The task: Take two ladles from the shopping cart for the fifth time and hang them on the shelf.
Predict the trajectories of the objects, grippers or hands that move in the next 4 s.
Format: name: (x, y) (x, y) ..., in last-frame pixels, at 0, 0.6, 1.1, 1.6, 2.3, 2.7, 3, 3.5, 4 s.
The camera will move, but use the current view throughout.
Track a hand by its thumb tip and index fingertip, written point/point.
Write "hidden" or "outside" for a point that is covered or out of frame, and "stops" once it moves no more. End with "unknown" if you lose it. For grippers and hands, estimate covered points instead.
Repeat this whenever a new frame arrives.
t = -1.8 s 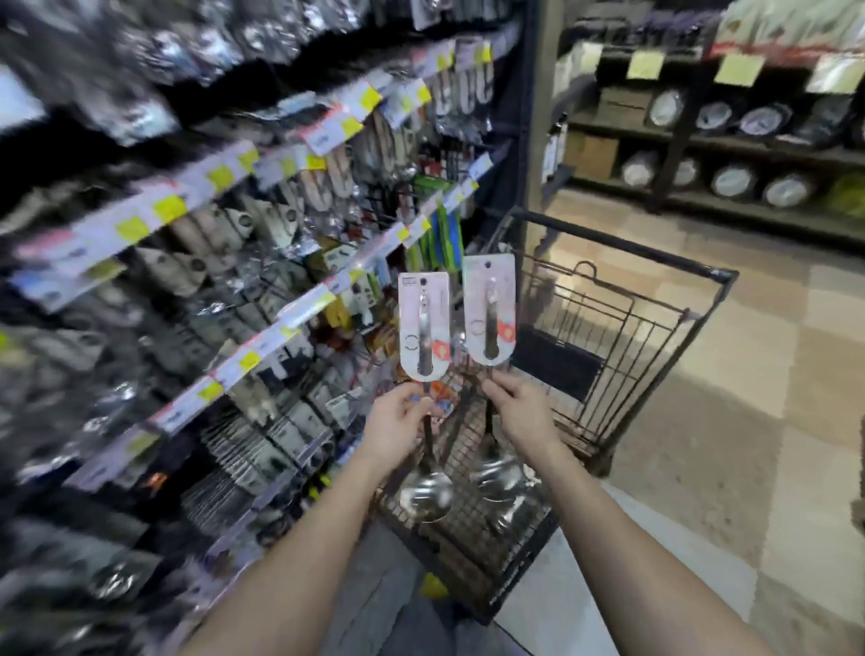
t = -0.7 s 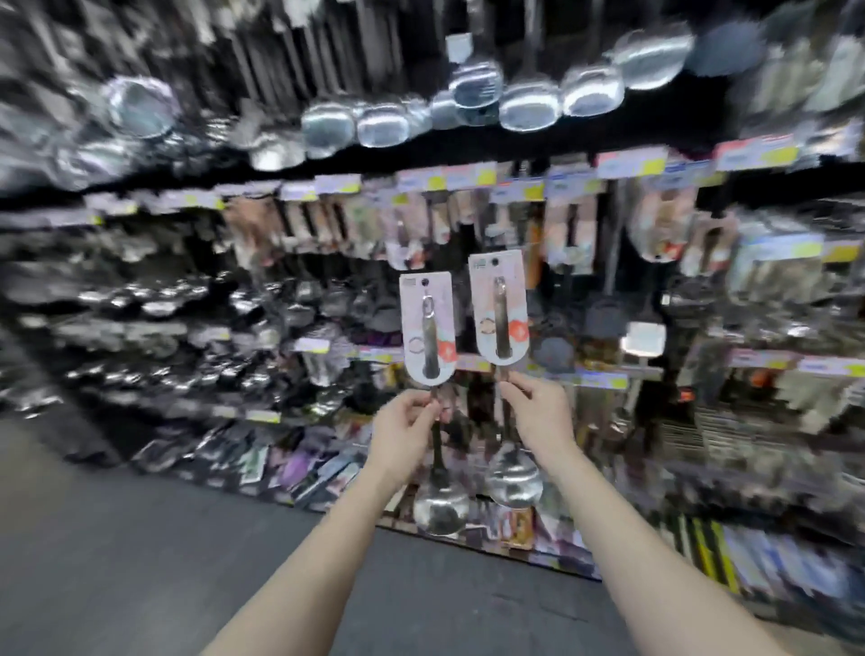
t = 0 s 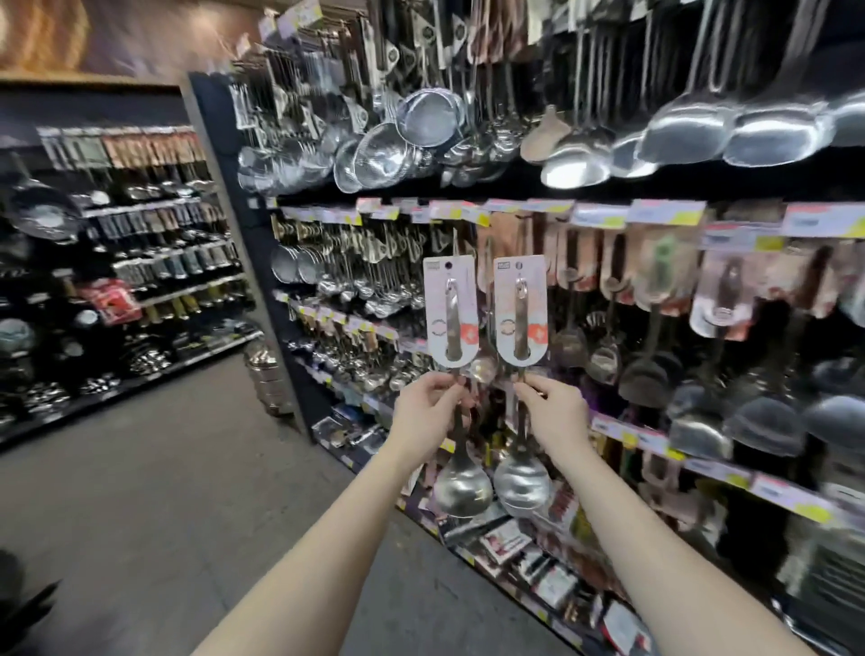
steel ladle with pink card: (522, 363) (467, 321) (435, 298) (420, 288) (429, 288) (425, 295) (427, 287) (429, 272) (436, 271)
steel ladle with pink card: (454, 364) (422, 319) (396, 300) (389, 289) (396, 283) stops
left hand: (460, 388)/(463, 389) (424, 332)/(426, 334) (394, 312)/(395, 313) (386, 299)/(387, 299) (395, 292)/(396, 293) stops
right hand: (520, 383)/(521, 377) (463, 333)/(465, 332) (429, 309)/(436, 308) (415, 297)/(420, 297) (423, 296)/(425, 293) (421, 304)/(418, 303) (423, 295)/(422, 292) (426, 279)/(424, 276) (430, 280)/(432, 276)

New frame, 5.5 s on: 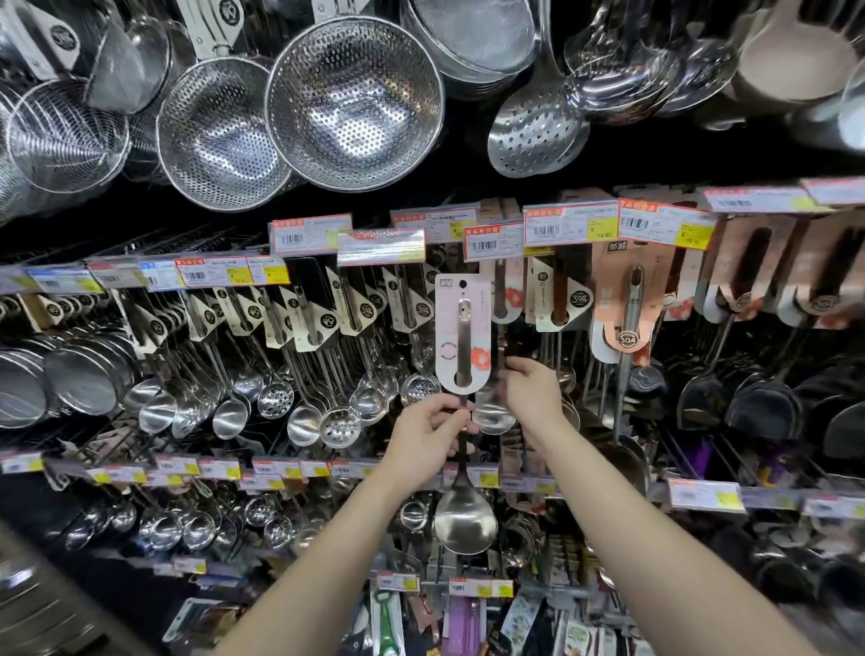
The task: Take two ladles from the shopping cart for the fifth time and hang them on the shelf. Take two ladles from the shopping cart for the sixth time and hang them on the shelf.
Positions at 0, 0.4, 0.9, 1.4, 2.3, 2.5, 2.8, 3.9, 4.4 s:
steel ladle with pink card: (464, 390) (502, 384) (503, 352) (505, 348) (497, 327) (497, 327) (497, 327) hidden hidden
left hand: (462, 411)/(468, 409) (504, 408)/(515, 408) (505, 376)/(515, 374) (506, 372)/(515, 367) (509, 383)/(515, 366) (562, 408)/(567, 380) (745, 444)/(737, 409) unknown
right hand: (509, 377)/(503, 361) (502, 364)/(517, 331) (507, 327)/(521, 291) (507, 320)/(520, 285) (550, 377)/(543, 360) (630, 400)/(616, 381) (823, 471)/(801, 426) unknown

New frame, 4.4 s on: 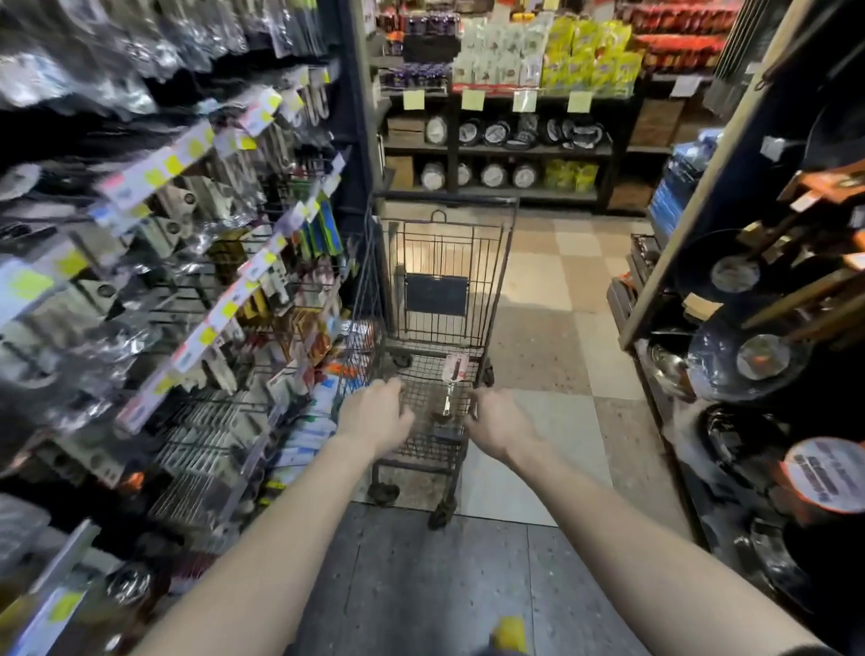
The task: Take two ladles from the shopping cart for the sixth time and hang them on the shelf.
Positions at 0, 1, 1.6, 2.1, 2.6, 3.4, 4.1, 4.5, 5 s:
steel ladle with peach-pink card: (451, 383) (451, 383) (451, 383) (453, 378) (450, 374) (429, 329) (371, 260) (241, 288) outside
steel ladle with peach-pink card: hidden hidden (442, 368) (445, 379) (438, 372) (396, 326) (336, 274) (191, 334) hidden
left hand: (409, 405)/(400, 392) (427, 343)/(424, 345) (437, 368)/(434, 370) (447, 377)/(446, 378) (440, 372)/(442, 369) (399, 324)/(398, 322) (338, 268)/(329, 265) (186, 328)/(171, 323) unknown
right hand: (467, 416)/(463, 412) (456, 342)/(456, 348) (454, 371)/(457, 375) (446, 375)/(457, 374) (447, 371)/(457, 367) (422, 325)/(425, 323) (365, 258)/(368, 262) (233, 287)/(228, 279) outside

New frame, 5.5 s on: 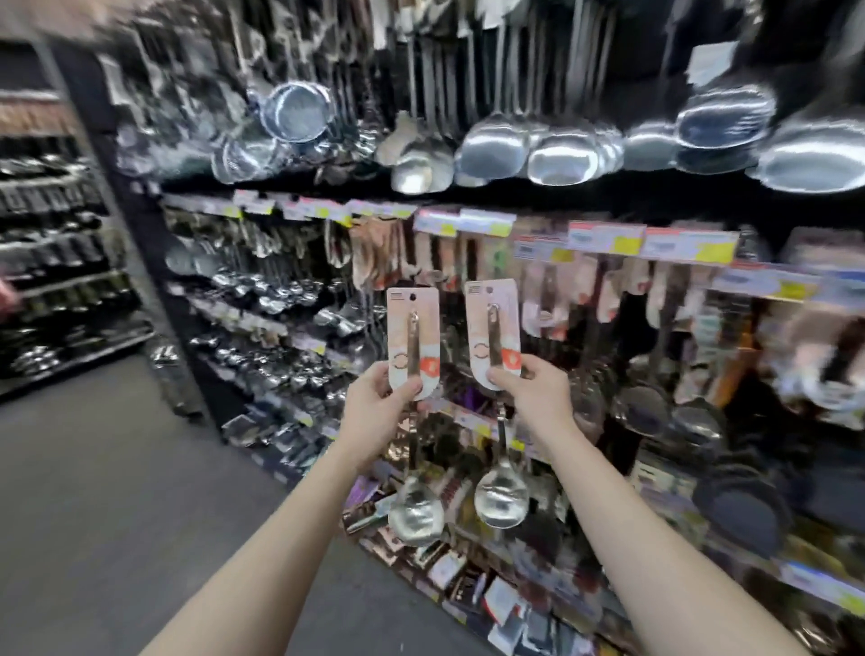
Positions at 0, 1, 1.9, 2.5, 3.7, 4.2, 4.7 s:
steel ladle with peach-pink card: (497, 381) (370, 316) (310, 303) (312, 282) (309, 268) stops
steel ladle with peach-pink card: (414, 394) (315, 314) (260, 297) (272, 285) (254, 277) (261, 273) (267, 273)
left hand: (418, 382)/(418, 371) (320, 309)/(323, 302) (270, 294)/(272, 286) (279, 282)/(283, 274) (264, 275)/(268, 264) (271, 270)/(274, 260) (277, 272)/(279, 261)
right hand: (488, 373)/(492, 366) (362, 306)/(365, 305) (302, 295)/(307, 297) (308, 274)/(309, 274) (303, 260)/(306, 258) stops

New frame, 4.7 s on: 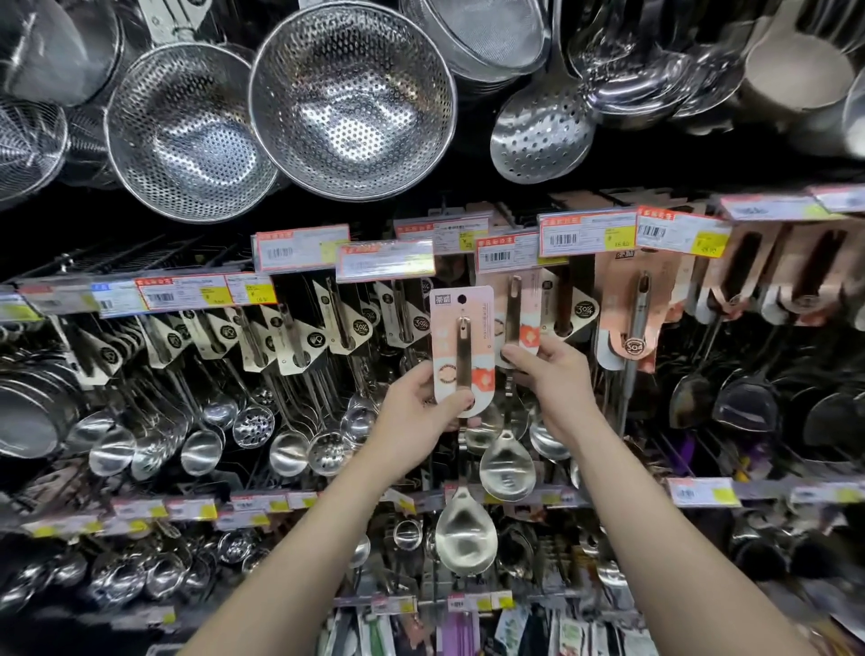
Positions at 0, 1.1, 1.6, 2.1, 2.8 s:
steel ladle with peach-pink card: (511, 364) (518, 340) hidden hidden hidden
steel ladle with peach-pink card: (464, 410) (480, 417) (512, 398) (514, 371) (503, 349)
left hand: (467, 395)/(466, 370) (482, 397)/(481, 377) (516, 384)/(499, 362) (513, 385)/(509, 372) (491, 372)/(484, 357)
right hand: (507, 350)/(502, 340) (495, 328)/(498, 339) (514, 339)/(518, 307) (511, 306)/(516, 295) (518, 343)/(527, 368)

